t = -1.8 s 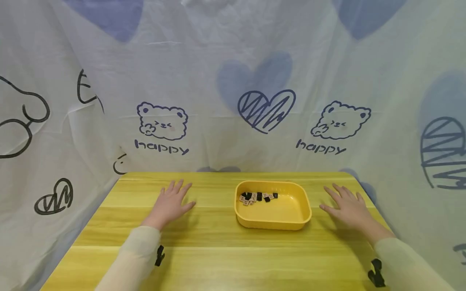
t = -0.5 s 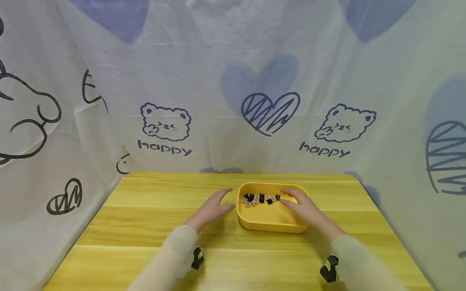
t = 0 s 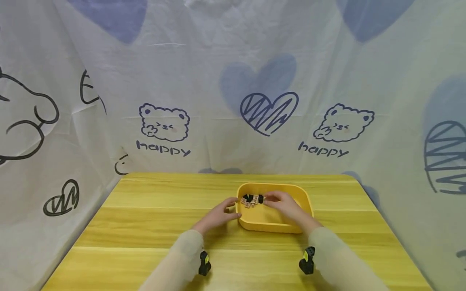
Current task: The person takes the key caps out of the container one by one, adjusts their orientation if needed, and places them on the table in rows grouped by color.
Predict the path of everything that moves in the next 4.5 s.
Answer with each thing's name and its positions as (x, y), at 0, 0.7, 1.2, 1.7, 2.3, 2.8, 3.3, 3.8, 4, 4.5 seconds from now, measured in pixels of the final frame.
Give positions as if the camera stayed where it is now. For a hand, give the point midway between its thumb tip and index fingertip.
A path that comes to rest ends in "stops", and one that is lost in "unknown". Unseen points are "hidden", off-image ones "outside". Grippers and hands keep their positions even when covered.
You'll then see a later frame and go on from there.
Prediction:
pale pink keycap: (252, 205) (252, 205) (252, 206) (255, 209) (259, 212) (261, 213) (257, 219) (254, 232) (252, 237) (248, 242)
right hand: (261, 196) (252, 199) (249, 202) (250, 207) (253, 209) (255, 211) (254, 217) (249, 228) (247, 233) (245, 239)

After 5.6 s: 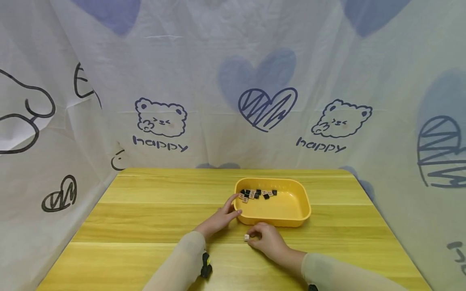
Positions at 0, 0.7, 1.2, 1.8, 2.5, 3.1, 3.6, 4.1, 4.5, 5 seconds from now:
pale pink keycap: (245, 200) (245, 200) (245, 200) (245, 200) (246, 200) (245, 201) (248, 204) (253, 206) (256, 207) (258, 208)
right hand: (244, 234) (251, 232) (255, 216) (252, 198) (245, 198) (243, 199) (245, 203) (249, 204) (252, 205) (254, 207)

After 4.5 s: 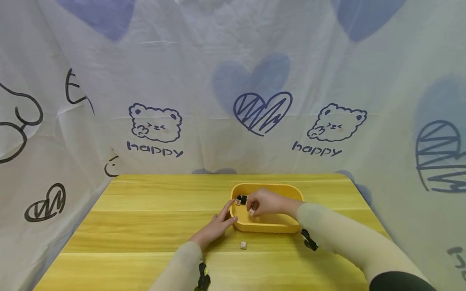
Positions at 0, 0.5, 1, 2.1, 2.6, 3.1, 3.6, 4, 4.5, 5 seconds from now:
pale pink keycap: (252, 212) (253, 213) (255, 222) (254, 243) stops
right hand: (248, 210) (250, 212) (251, 220) (250, 241) (247, 242) (248, 242) (250, 242) (250, 242) (254, 223) (260, 202)

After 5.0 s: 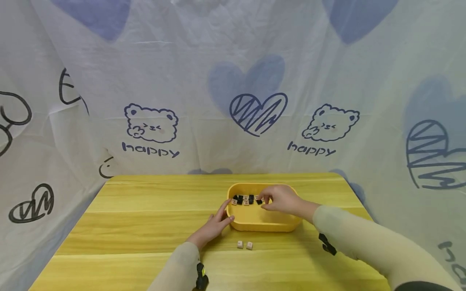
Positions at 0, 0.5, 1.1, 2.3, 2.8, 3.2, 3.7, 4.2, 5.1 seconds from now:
pale pink keycap: (263, 200) (263, 200) (263, 198) (268, 206) (271, 212) (270, 211) (263, 213) (262, 222) (260, 240)
right hand: (257, 201) (261, 196) (258, 198) (265, 203) (268, 208) (267, 209) (259, 212) (258, 220) (257, 237)

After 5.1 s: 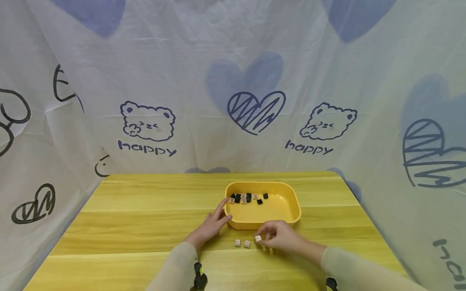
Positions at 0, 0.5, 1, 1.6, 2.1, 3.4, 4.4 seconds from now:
right hand: (255, 235) (252, 242) (252, 240) (252, 241) (254, 243) (245, 201) (241, 202)

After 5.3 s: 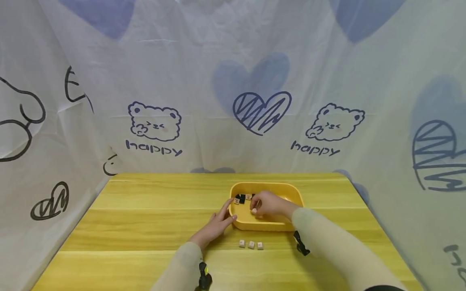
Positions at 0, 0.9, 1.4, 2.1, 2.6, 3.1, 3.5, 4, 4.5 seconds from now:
pale pink keycap: (254, 211) (263, 214) (266, 225) (268, 244) stops
right hand: (250, 210) (260, 211) (263, 222) (266, 240) stops

